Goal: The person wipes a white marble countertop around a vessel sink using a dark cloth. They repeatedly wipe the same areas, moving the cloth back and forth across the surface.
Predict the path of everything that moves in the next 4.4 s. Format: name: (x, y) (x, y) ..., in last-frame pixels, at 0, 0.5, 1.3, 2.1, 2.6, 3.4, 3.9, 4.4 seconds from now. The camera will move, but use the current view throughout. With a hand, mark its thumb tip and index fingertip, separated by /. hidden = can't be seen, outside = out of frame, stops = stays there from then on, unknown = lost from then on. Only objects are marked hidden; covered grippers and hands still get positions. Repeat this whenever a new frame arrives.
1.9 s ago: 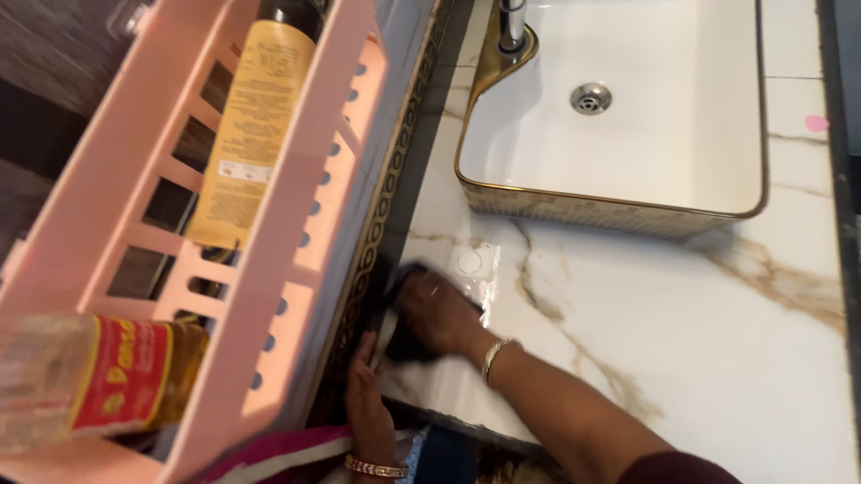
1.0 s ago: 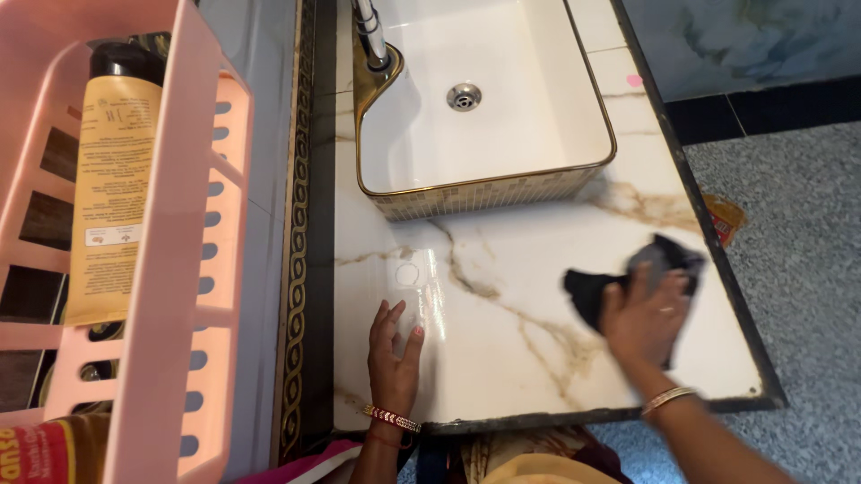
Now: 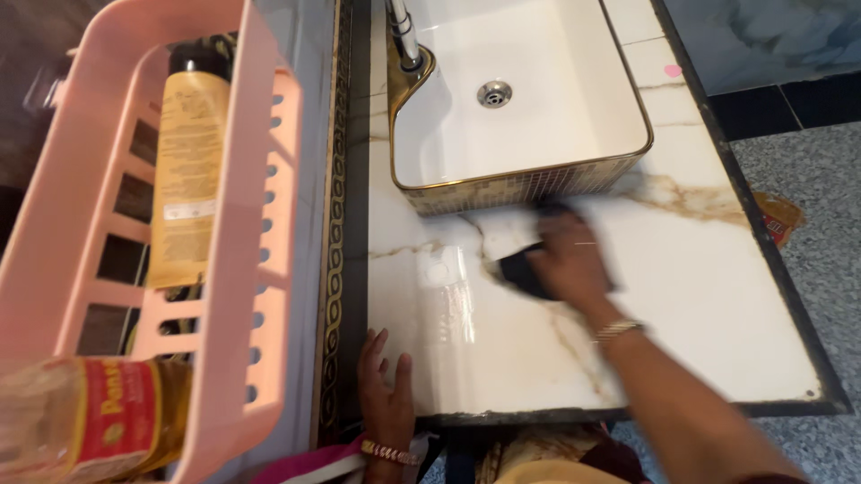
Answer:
black and grey cloth: (554, 255) (485, 270) (457, 392) (679, 263) (662, 249) (630, 190) (577, 89) (603, 35)
left hand: (406, 353)/(386, 330) (405, 368)/(386, 343) (447, 391)/(410, 359) (607, 303)/(543, 282) (609, 249)/(555, 235) (628, 213)/(579, 211) (626, 207)/(597, 196) (630, 73)/(606, 62)
right hand: (538, 259)/(545, 234) (463, 292)/(468, 256) (447, 424)/(436, 408) (672, 287)/(658, 266) (658, 282)/(644, 248) (633, 215)/(614, 192) (565, 105)/(560, 80) (596, 61)/(587, 35)

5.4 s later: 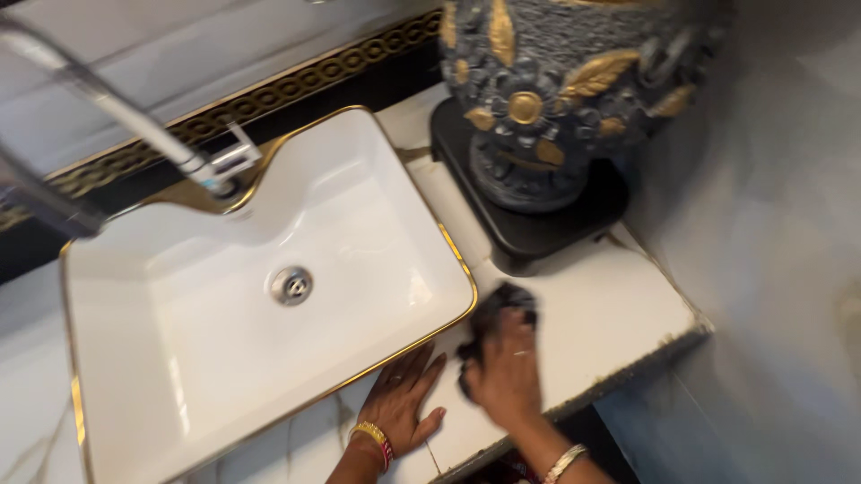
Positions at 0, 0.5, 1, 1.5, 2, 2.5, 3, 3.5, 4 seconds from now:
black and grey cloth: (498, 336) (619, 303) (486, 337) (233, 478) (513, 322) (649, 284) (340, 407) (249, 482) outside
left hand: (442, 414)/(439, 356) (449, 409)/(444, 350) (343, 470)/(330, 413) outside outside outside outside/(172, 475) outside outside
right hand: (473, 356)/(498, 313) (592, 325)/(607, 307) (451, 332)/(493, 306) outside/(227, 459) (478, 316)/(521, 290) (604, 267)/(661, 250) (302, 413)/(339, 376) outside/(228, 447) outside

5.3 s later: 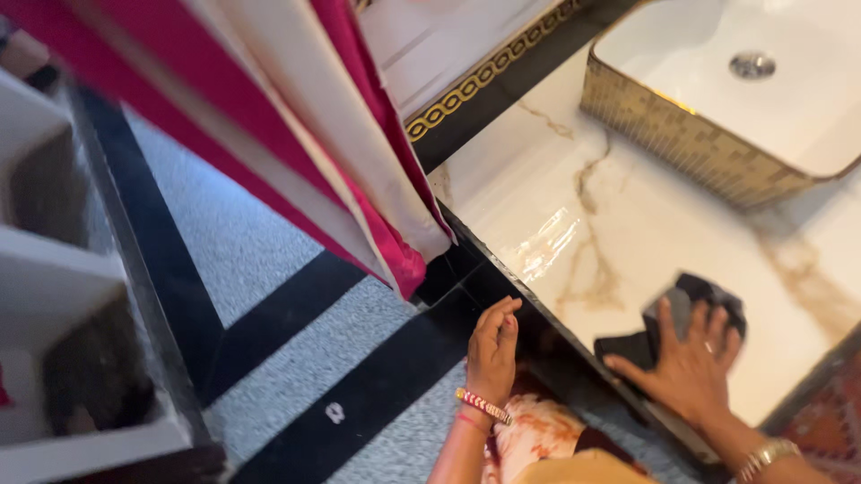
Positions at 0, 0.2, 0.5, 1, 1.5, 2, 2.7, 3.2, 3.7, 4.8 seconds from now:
black and grey cloth: (679, 329) (592, 263) (488, 181) (625, 209) (511, 221) (539, 151) (527, 217) (580, 227) (610, 268) (537, 112)
left hand: (511, 311)/(517, 301) (480, 277)/(488, 269) (447, 231)/(456, 224) (481, 173)/(495, 166) (482, 182)/(500, 180) (437, 160)/(455, 156) (521, 223)/(532, 203) (608, 259)/(617, 212) (629, 294)/(648, 257) (555, 121)/(556, 89)
right hand: (610, 360)/(667, 297) (532, 292)/(583, 234) (436, 206)/(487, 164) (578, 205)/(626, 190) (489, 248)/(497, 229) (519, 154)/(541, 134) (534, 232)/(558, 214) (719, 335)/(772, 336) (735, 335)/(786, 330) (720, 268)/(791, 287)

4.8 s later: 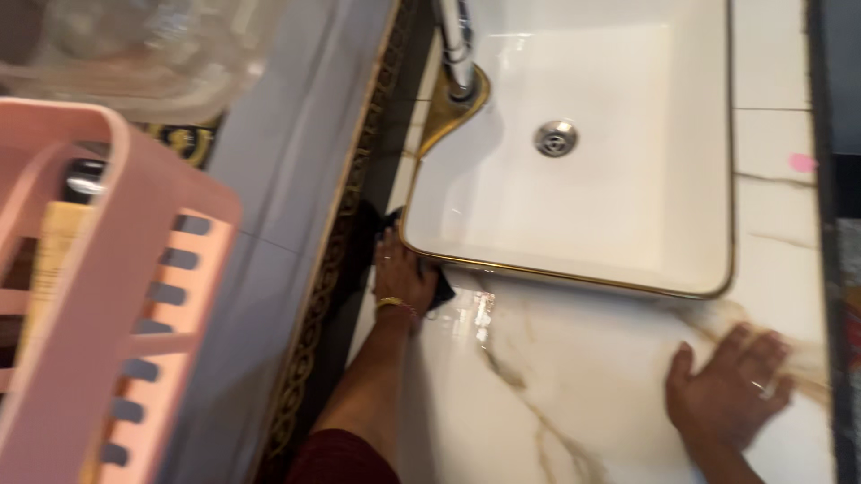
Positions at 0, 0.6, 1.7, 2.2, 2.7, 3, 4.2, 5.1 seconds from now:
black and grey cloth: (408, 262) (633, 368) (427, 273) (571, 329) (740, 382) (652, 409) (736, 386) (542, 332)
left hand: (431, 261)/(409, 229) (666, 382)/(635, 329) (457, 280)/(420, 244) (599, 328)/(559, 288) (790, 422)/(782, 358) (677, 435)/(664, 378) (745, 425)/(761, 369) (563, 337)/(542, 296)
right hand: (687, 345)/(754, 323) (721, 360)/(766, 329) (718, 364)/(755, 339) (729, 348)/(770, 315) (772, 359)/(773, 335) (764, 439)/(775, 399) (747, 440)/(767, 396) (751, 447)/(778, 411)

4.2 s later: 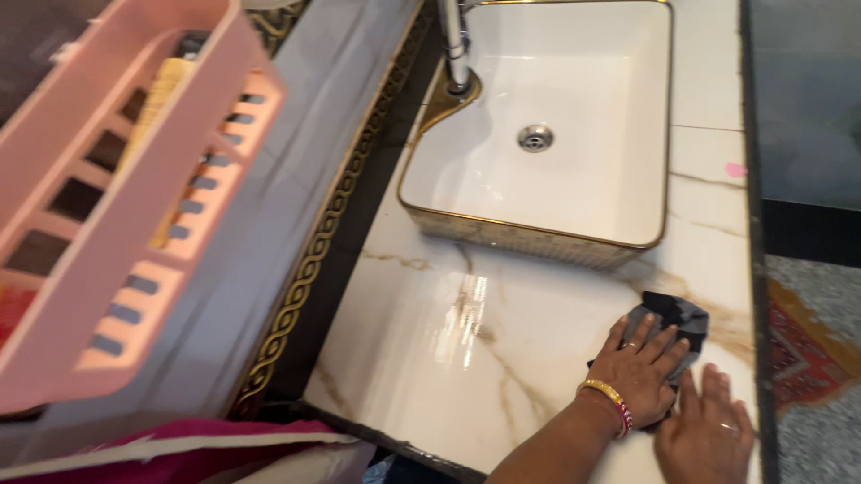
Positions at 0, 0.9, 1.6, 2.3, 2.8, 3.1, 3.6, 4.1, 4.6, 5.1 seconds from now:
black and grey cloth: (658, 350) (494, 301) (400, 264) (660, 343) (402, 264) (455, 282) (624, 337) (366, 330) (386, 371) (663, 437)
left hand: (664, 384)/(678, 335) (513, 306)/(497, 269) (422, 271)/(402, 239) (675, 382)/(675, 328) (420, 268)/(403, 237) (475, 281)/(445, 256) (618, 382)/(632, 335) (360, 355)/(379, 313) (405, 387)/(396, 336) (718, 472)/(678, 402)
right hand: (673, 409)/(689, 367) (671, 408)/(694, 375) (666, 402)/(694, 378) (679, 414)/(700, 379) (687, 415)/(712, 391) (688, 407)/(717, 381) (681, 417)/(704, 396) (698, 421)/(721, 393) (684, 409)/(712, 375) (714, 383)/(681, 373)

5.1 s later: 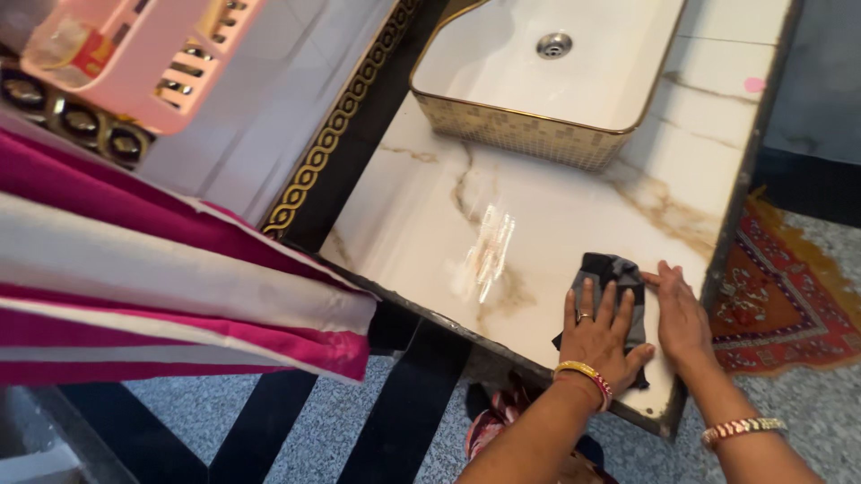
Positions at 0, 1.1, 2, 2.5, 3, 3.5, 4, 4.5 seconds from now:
black and grey cloth: (605, 316) (408, 138) (646, 232) (429, 220) (402, 153) (445, 173) (555, 220) (383, 210)
left hand: (645, 346)/(626, 289) (419, 143)/(409, 117) (655, 257)/(664, 210) (449, 228)/(438, 192) (411, 164)/(405, 129) (470, 177)/(443, 147) (553, 250)/(572, 201) (407, 223)/(385, 187)
right hand: (667, 279)/(645, 276) (639, 326)/(670, 308) (640, 303)/(667, 284) (616, 291)/(647, 272) (613, 268)/(652, 256) (606, 269)/(652, 247) (616, 271)/(663, 248) (621, 274)/(659, 253)

